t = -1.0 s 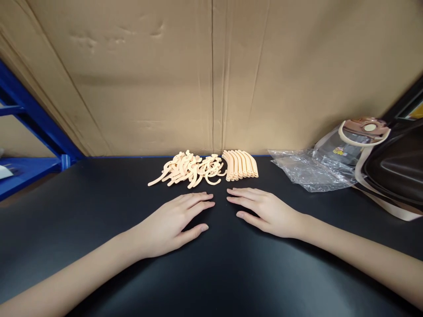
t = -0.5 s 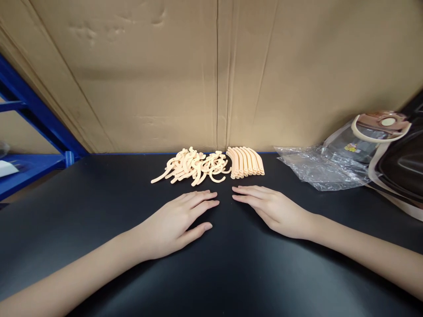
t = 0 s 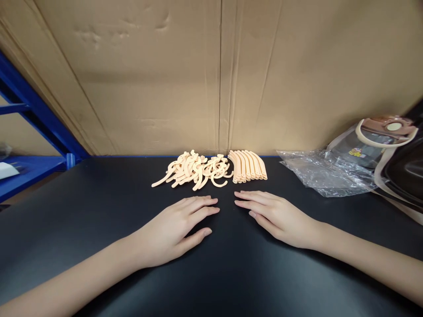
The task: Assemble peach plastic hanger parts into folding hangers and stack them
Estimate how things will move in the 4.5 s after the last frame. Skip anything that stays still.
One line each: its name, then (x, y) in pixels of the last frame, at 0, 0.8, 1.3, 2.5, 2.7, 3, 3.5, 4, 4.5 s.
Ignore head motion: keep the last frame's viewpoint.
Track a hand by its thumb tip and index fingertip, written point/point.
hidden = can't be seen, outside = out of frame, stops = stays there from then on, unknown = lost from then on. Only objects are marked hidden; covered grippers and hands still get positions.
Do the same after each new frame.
flat peach notched hanger end piece: (167, 177) (166, 177) (167, 178) (183, 192) (181, 192) (175, 189) (213, 206) (227, 245) (227, 245)
left hand: (209, 230)/(221, 214) (166, 183)/(162, 177) (163, 183)/(157, 184) (186, 201)/(171, 212) (180, 201)/(165, 214) (175, 202)/(162, 216) (200, 217)/(186, 232) (205, 217)/(194, 224) (195, 199)/(201, 195)

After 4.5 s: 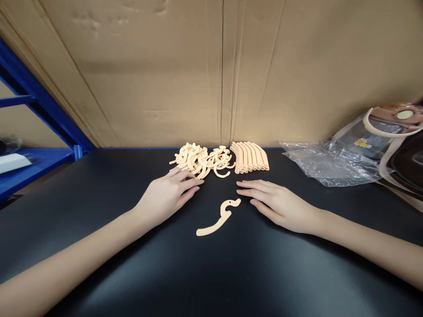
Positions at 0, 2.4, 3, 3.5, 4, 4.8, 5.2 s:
peach hanger hook: hidden hidden hidden hidden hidden (222, 156) (202, 187)

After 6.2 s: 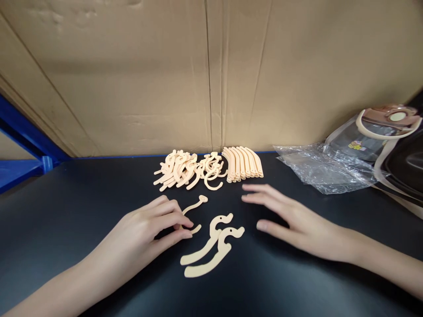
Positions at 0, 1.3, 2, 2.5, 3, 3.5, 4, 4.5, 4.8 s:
flat peach notched hanger end piece: (211, 241) (211, 241) (211, 241) (211, 241) (211, 242) (206, 268) (206, 256) stops
peach hanger hook: (186, 210) (183, 214) (182, 214) (183, 214) (194, 206) (194, 206) (178, 216) (186, 242) (200, 282)
curved peach grooved hanger arm: hidden (260, 163) (266, 164) (264, 167) (246, 207) (240, 213) (237, 217) (239, 220) (235, 220)
curved peach grooved hanger arm: hidden (266, 163) (269, 162) (266, 164) (246, 202) (241, 207) (238, 210) stops
left hand: (190, 229)/(192, 231) (184, 225)/(192, 232) (186, 229)/(192, 234) (187, 232)/(193, 235) (200, 261)/(218, 232) (196, 258)/(212, 245) (192, 230)/(180, 220) (195, 265)/(194, 237) outside/(214, 275)
right hand: (261, 220)/(242, 198) (261, 162)/(253, 163) (267, 165)/(270, 155) (270, 172)/(268, 154) (257, 207)/(245, 190) (248, 214)/(242, 202) (243, 220)/(240, 204) (246, 232)/(238, 209) (248, 283)/(222, 271)

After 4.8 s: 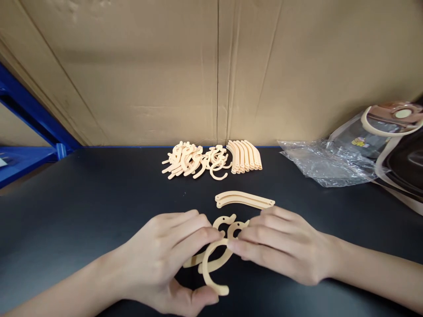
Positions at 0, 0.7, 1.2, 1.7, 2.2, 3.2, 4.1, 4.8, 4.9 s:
peach hanger hook: (211, 248) (231, 221) (235, 222) (239, 231) (239, 227) (265, 181) (254, 187) (262, 189) (263, 189)
curved peach grooved hanger arm: (244, 200) (244, 200) (244, 200) (244, 200) (244, 200) (251, 195) (187, 218) (206, 219) (208, 218)
left hand: (214, 280)/(223, 245) (217, 260)/(212, 254) (215, 252)/(217, 250) (208, 239)/(221, 238) (209, 231)/(222, 231) (222, 191)/(216, 195) (217, 225)/(226, 227) (227, 227)/(240, 216) (228, 228)/(241, 218)
right hand: (253, 252)/(231, 242) (253, 242)/(239, 236) (249, 250)/(237, 241) (250, 294)/(231, 226) (242, 285)/(231, 236) (262, 195)/(257, 179) (246, 221)/(241, 209) (251, 213)/(246, 214) (252, 215)/(246, 214)

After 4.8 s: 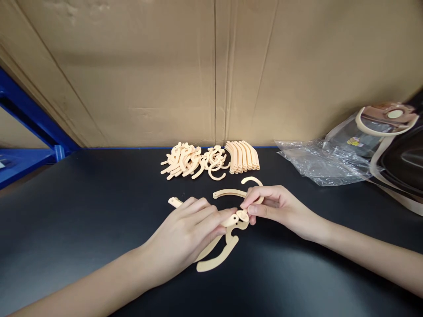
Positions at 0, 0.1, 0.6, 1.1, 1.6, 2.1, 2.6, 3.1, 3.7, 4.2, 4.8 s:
peach hanger hook: (258, 188) (259, 187) (254, 191) (255, 191) (256, 192) (258, 193) (257, 194) (205, 169) (204, 173) (221, 189) (220, 184)
curved peach grooved hanger arm: (204, 217) (205, 216) (207, 218) (206, 217) (205, 217) (203, 217) (203, 218) (179, 228) (177, 230) (182, 246) (188, 246)
curved peach grooved hanger arm: (239, 193) (239, 193) (239, 193) (239, 193) (239, 193) (239, 193) (239, 193) (242, 193) (245, 206) (246, 210) (248, 218)
left hand: (224, 225)/(237, 214) (225, 226)/(238, 216) (229, 232)/(238, 222) (228, 231)/(237, 225) (226, 230)/(236, 221) (222, 225)/(236, 215) (222, 224)/(236, 215) (211, 200)/(210, 194) (206, 188)/(213, 192) (221, 205)/(230, 208) (225, 211)/(227, 220)
right hand: (248, 211)/(243, 212) (249, 212)/(243, 212) (250, 220)/(246, 221) (245, 222)/(242, 222) (243, 218)/(242, 221) (240, 216)/(242, 221) (239, 217)/(243, 223) (247, 199)/(242, 187) (245, 207)/(247, 206) (242, 213)/(252, 207) (242, 225)/(256, 215)

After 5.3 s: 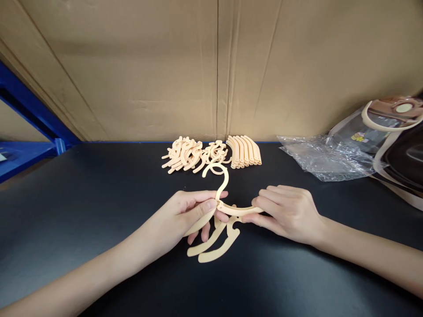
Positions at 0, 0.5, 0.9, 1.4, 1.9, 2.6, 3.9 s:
flat peach notched hanger end piece: (216, 233) (216, 233) (216, 233) (216, 233) (216, 233) (216, 230) (207, 197)
peach hanger hook: (225, 174) (227, 176) (238, 185) (242, 187) (259, 167) (248, 185) (238, 187)
curved peach grooved hanger arm: (199, 225) (178, 230) (172, 222) (180, 228) (238, 208) (246, 197) (244, 203)
curved peach grooved hanger arm: (249, 211) (249, 211) (249, 206) (248, 200) (261, 162) (251, 176) (242, 177)
left hand: (224, 202)/(234, 205) (218, 206)/(216, 226) (222, 224)/(224, 209) (229, 233)/(228, 226) (218, 208)/(222, 199) (218, 212)/(214, 213) (211, 199)/(204, 205)
right hand: (243, 221)/(260, 212) (242, 217)/(260, 213) (247, 214)/(249, 201) (246, 220)/(238, 203) (263, 184)/(264, 184) (264, 185)/(254, 193) (246, 208)/(241, 206)

